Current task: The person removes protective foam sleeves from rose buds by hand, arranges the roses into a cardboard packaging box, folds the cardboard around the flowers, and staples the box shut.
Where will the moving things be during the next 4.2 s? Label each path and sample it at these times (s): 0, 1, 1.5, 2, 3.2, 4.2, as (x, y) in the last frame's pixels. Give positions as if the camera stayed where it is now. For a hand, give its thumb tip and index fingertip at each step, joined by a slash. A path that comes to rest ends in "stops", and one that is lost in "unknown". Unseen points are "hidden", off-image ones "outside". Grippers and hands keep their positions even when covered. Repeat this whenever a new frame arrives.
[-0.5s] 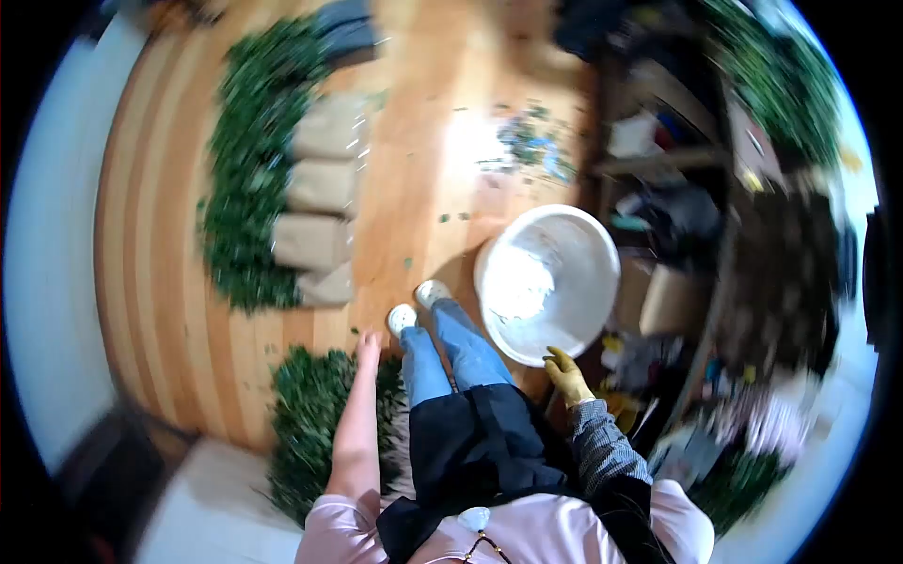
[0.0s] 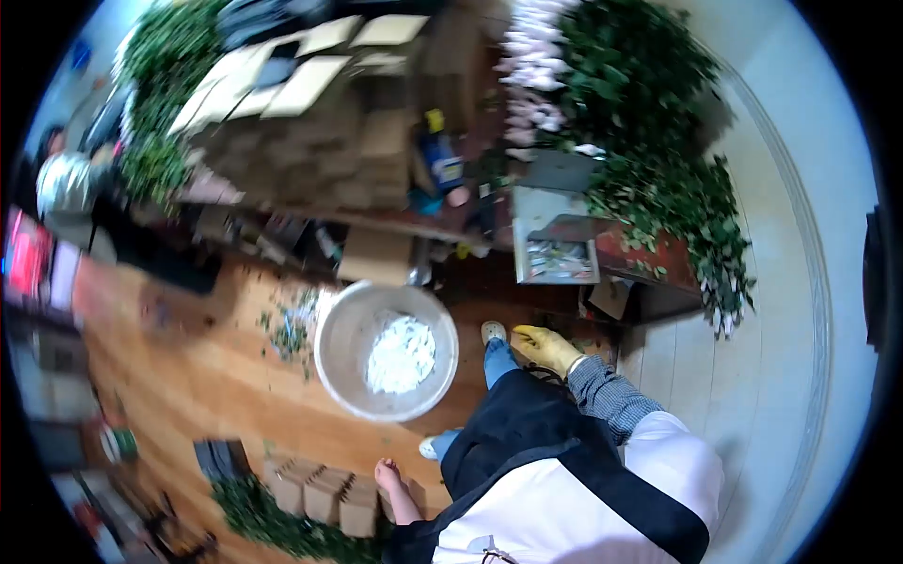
brown corrugated cardboard sheet: (375, 255) (375, 255) (375, 255) (363, 272) (472, 170) (692, 88)
left hand: (379, 456)/(384, 456) outside outside (373, 267)/(367, 288) (471, 255)/(458, 246) (670, 146)/(681, 132)
right hand: (520, 344)/(516, 326) (570, 189)/(566, 171) (570, 186)/(568, 170) (568, 190)/(562, 174) (462, 219)/(450, 209) (702, 105)/(696, 91)

